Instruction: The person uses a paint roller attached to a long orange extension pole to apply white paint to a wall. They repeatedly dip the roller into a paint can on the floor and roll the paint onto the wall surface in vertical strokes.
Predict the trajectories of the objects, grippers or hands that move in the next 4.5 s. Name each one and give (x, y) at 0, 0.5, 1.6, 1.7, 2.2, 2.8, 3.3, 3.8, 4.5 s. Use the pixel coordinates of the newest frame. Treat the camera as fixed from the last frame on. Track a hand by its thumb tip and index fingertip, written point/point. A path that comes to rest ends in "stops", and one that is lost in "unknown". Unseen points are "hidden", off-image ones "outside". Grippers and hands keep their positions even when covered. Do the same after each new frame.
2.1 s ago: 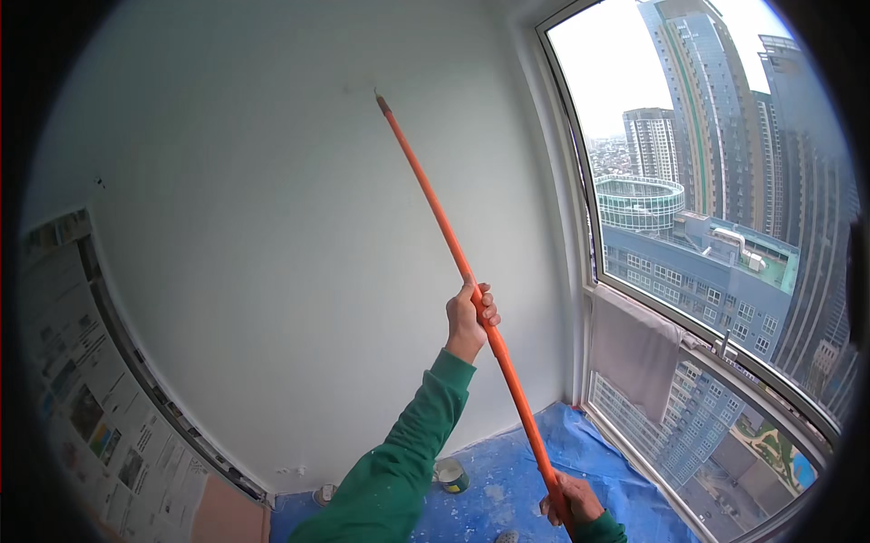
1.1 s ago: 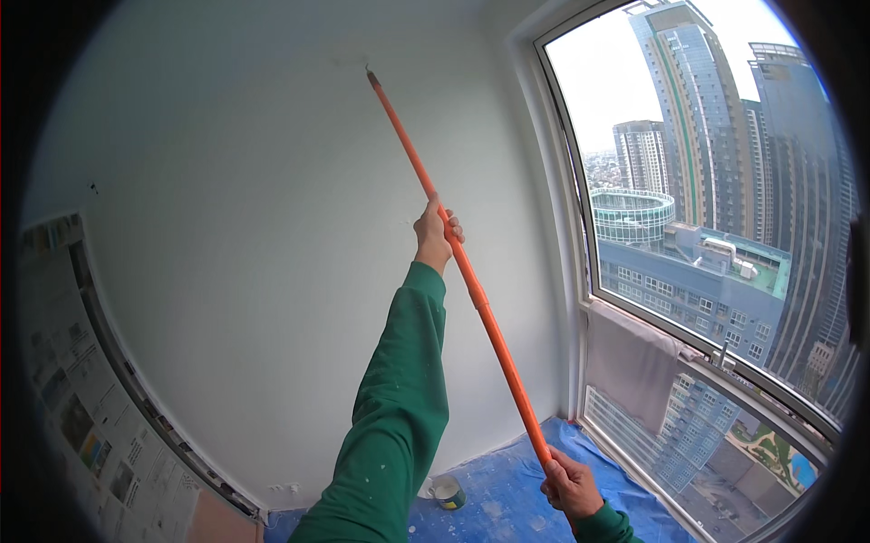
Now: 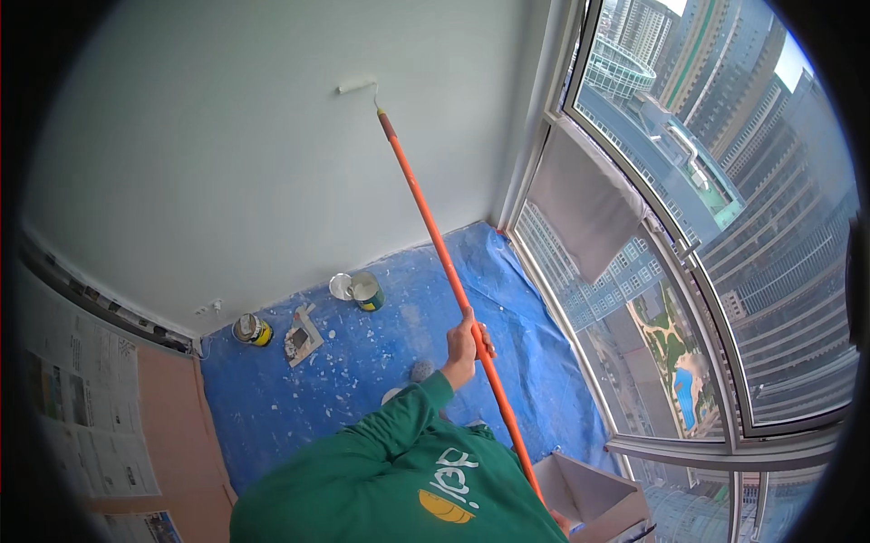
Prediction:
paint roller on orange extension pole: (462, 301) (467, 328) (442, 327) (441, 327) (448, 338) (456, 318) (447, 204) (428, 227) (436, 332)
left hand: (467, 306)/(481, 328) (468, 327)/(481, 347) (436, 309)/(444, 323) (434, 308)/(442, 322) (444, 322)/(453, 338) (465, 326)/(473, 347) (458, 210)/(464, 237) (435, 232)/(443, 255) (445, 344)/(450, 361)
right hand: (547, 513)/(544, 513) (553, 525)/(551, 530) (505, 461)/(508, 478) (498, 447)/(502, 465) (518, 495)/(522, 509) (522, 513)/(523, 511) (514, 456)/(506, 455) (502, 472)/(500, 470) (504, 491)/(505, 494)

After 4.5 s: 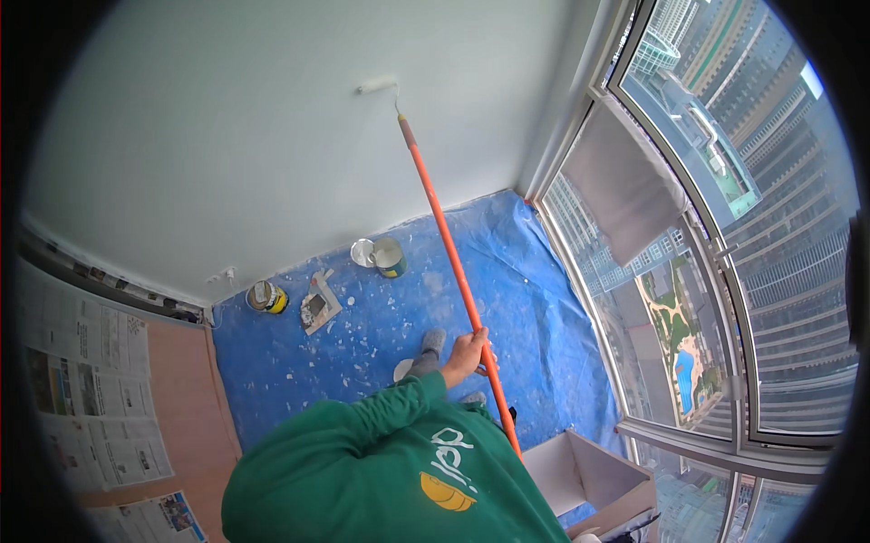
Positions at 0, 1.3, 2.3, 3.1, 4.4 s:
paint roller on orange extension pole: (473, 312) (459, 322) (474, 326) (469, 200) outside
left hand: (484, 328)/(488, 344) (453, 293)/(454, 305) (484, 335)/(487, 350) (496, 225)/(497, 243) outside
right hand: (530, 475)/(529, 476) (506, 450)/(510, 459) (536, 501)/(534, 502) (524, 446)/(518, 443) (508, 275)/(499, 290)

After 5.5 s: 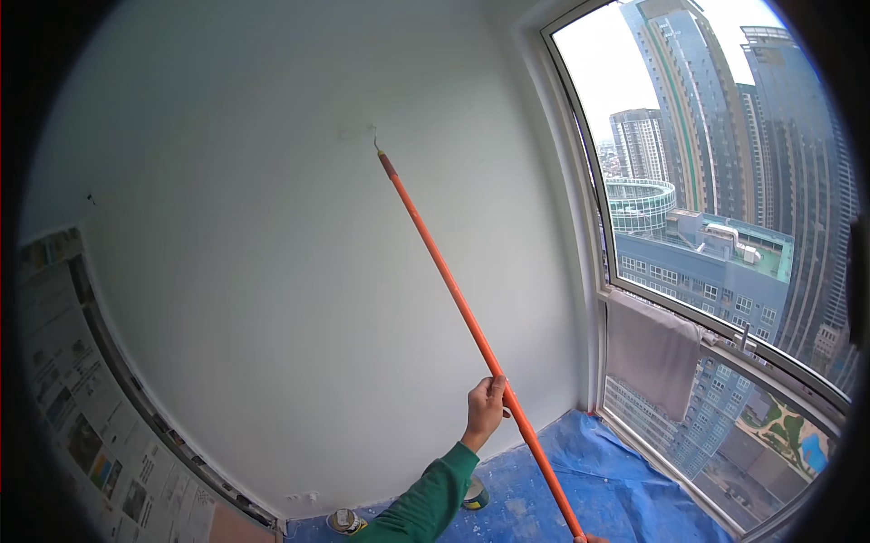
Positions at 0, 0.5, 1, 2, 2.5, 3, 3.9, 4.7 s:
paint roller on orange extension pole: (488, 357) (475, 320) (433, 226) (516, 388) (543, 477) (554, 519) (544, 513) (565, 505)
left hand: (501, 376)/(509, 387) (480, 329)/(490, 343) (417, 183)/(429, 205) (504, 351)/(511, 360) (538, 455)/(538, 465) (545, 493)/(548, 505) (535, 500)/(536, 507) (560, 486)/(558, 495)
right hand: (579, 538)/outside (562, 513)/(557, 521) (510, 400)/(520, 424) outside outside unknown

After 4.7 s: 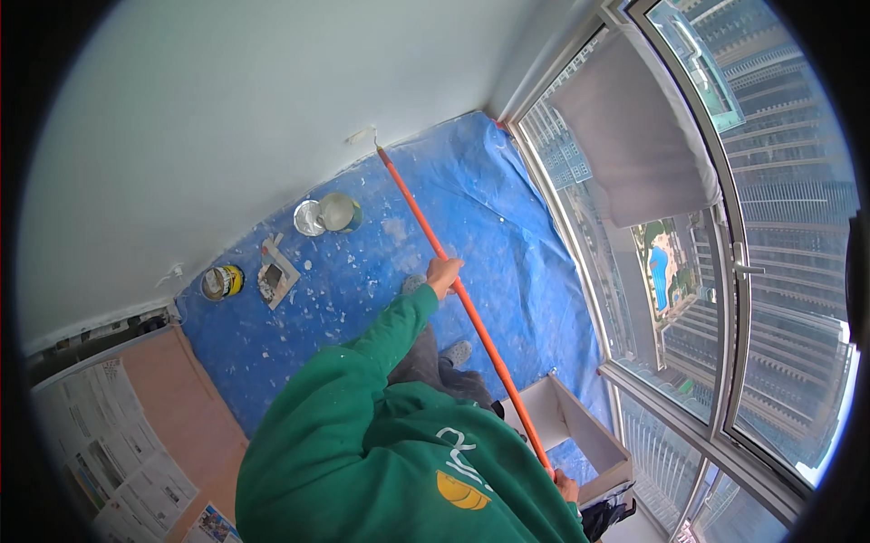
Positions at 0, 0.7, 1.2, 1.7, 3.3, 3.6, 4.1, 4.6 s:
paint roller on orange extension pole: (465, 300) (496, 307) (490, 249) (485, 201) hidden hidden hidden (709, 150)
left hand: (460, 260)/(455, 270) (511, 307)/(495, 314) (533, 316)/(510, 318) (532, 269)/(514, 268) unknown
right hand: (547, 470)/(552, 482) (561, 475)/(560, 479) (547, 441)/(551, 437) (536, 424)/(540, 409) (563, 353)/(543, 360) (589, 359)/(550, 352) (589, 430)/(548, 397) (532, 440)/(524, 426)

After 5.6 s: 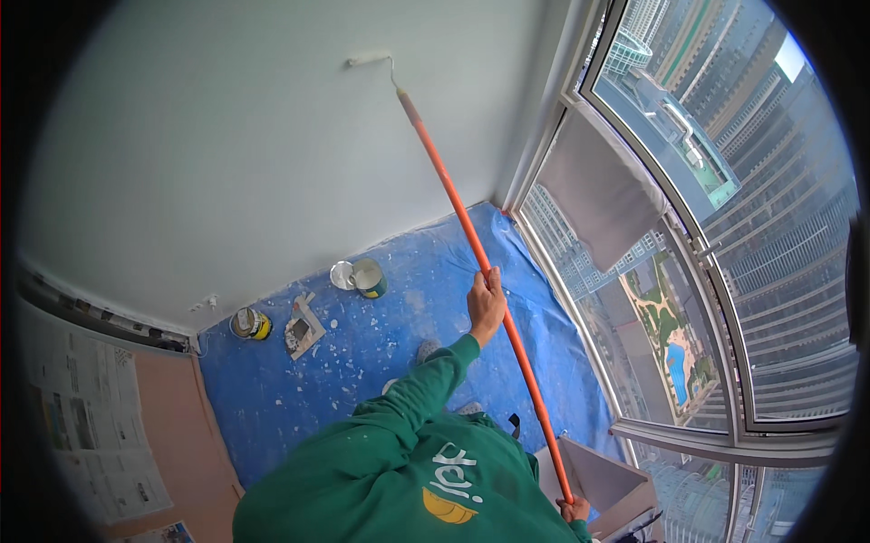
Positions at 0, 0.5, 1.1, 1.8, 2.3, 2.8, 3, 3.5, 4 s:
paint roller on orange extension pole: (496, 292) (498, 332) (488, 334) (467, 318) (440, 330) (449, 340) (452, 350) (454, 325) (444, 230)
left hand: (496, 268)/(495, 282) (486, 297)/(487, 311) (472, 295)/(478, 313) (450, 285)/(453, 299) (431, 301)/(430, 311) (449, 317)/(444, 326) (453, 323)/(446, 335) (458, 317)/(447, 330) (452, 233)/(446, 231)
right hand: (557, 500)/(565, 503) (572, 516)/(578, 516) (571, 505)/(580, 509) (545, 452)/(558, 462) (523, 479)/(532, 487) (536, 523)/(544, 526) (531, 535)/(538, 536) (528, 522)/(527, 523) (509, 479)/(514, 479)

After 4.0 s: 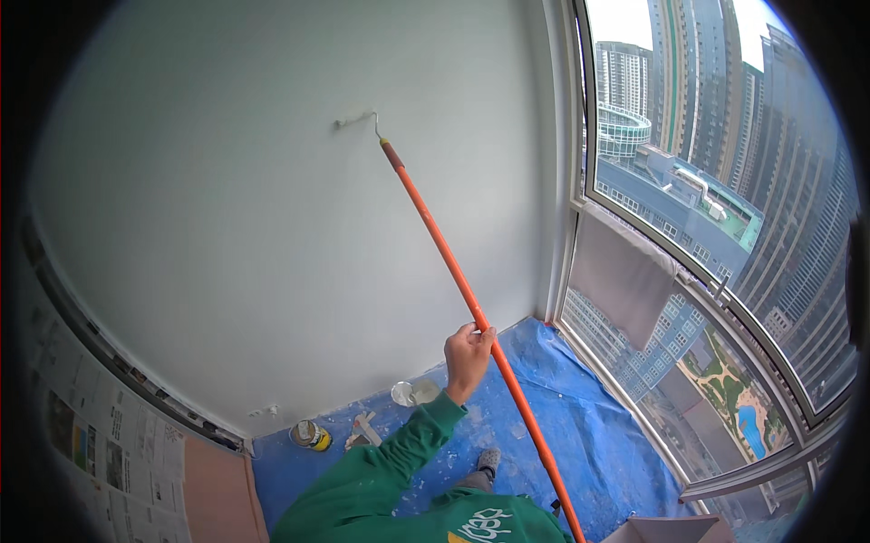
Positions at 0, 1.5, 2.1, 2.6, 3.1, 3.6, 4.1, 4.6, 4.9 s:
paint roller on orange extension pole: (487, 333) (432, 92) (501, 287) (520, 375) (517, 470) (521, 455) (503, 421) (494, 403) (498, 406)
left hand: (491, 328)/(487, 328) (397, 20)/(402, 38) (495, 261)/(499, 266) (526, 372)/(525, 377) (532, 469)/(534, 475) (519, 448)/(518, 449) (496, 413)/(496, 416) (486, 393)/(486, 396) (492, 398)/(491, 403)
right hand: outside (517, 325)/(524, 347) (576, 512)/(589, 517) outside outside outside (568, 497)/(574, 497) (557, 473)/(563, 475) (571, 492)/(577, 492)

